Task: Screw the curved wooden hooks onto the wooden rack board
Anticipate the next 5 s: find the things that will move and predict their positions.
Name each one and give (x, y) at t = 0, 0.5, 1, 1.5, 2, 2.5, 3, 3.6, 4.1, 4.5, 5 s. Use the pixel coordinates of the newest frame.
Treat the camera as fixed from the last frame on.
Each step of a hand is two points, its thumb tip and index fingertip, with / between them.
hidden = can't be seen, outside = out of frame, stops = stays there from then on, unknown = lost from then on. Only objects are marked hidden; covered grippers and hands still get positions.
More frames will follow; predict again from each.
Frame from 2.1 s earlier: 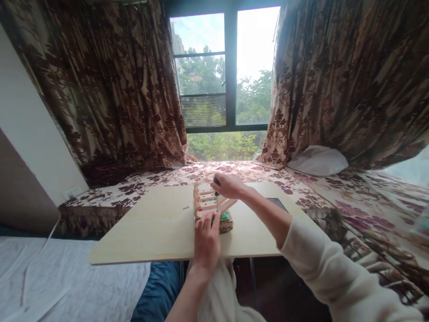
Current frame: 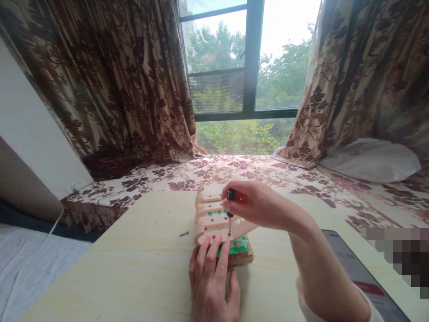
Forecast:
right hand: (225, 204)/(228, 206) (224, 199)/(230, 203) (224, 199)/(228, 201) (224, 200)/(225, 201) (225, 200)/(226, 202) (223, 199)/(225, 203) (223, 199)/(224, 203) (222, 194)/(228, 201) stops

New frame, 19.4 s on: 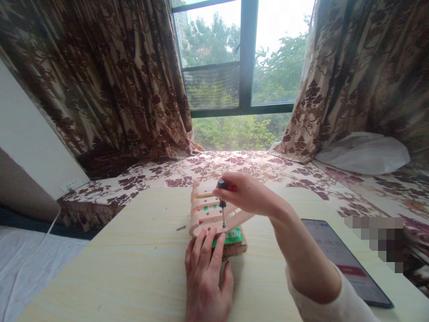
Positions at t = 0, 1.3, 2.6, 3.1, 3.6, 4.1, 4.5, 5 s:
left hand: (219, 261)/(223, 236) (218, 259)/(222, 237) (231, 257)/(228, 231) (227, 256)/(224, 232) (226, 255)/(227, 235) (224, 258)/(227, 236) (230, 257)/(228, 235) (231, 259)/(229, 235)
right hand: (215, 193)/(229, 196) (215, 200)/(219, 205) (213, 195)/(223, 198) (214, 192)/(223, 196) (213, 189)/(222, 197) (214, 193)/(219, 198) (214, 194)/(225, 200) (214, 193)/(220, 199)

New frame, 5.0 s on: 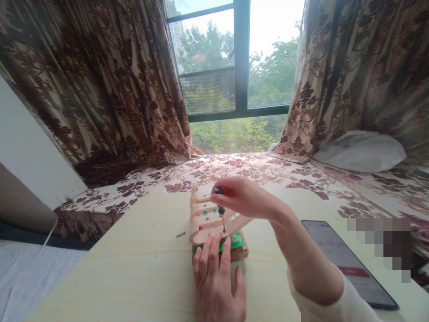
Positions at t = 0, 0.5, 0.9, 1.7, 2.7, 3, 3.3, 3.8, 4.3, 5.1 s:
right hand: (213, 198)/(219, 204) (212, 197)/(222, 204) (214, 194)/(217, 197) (214, 189)/(224, 197) (211, 192)/(219, 198) (213, 197)/(208, 198) (213, 192)/(219, 197) (211, 194)/(226, 199) (211, 196)/(227, 199) (216, 196)/(226, 203)

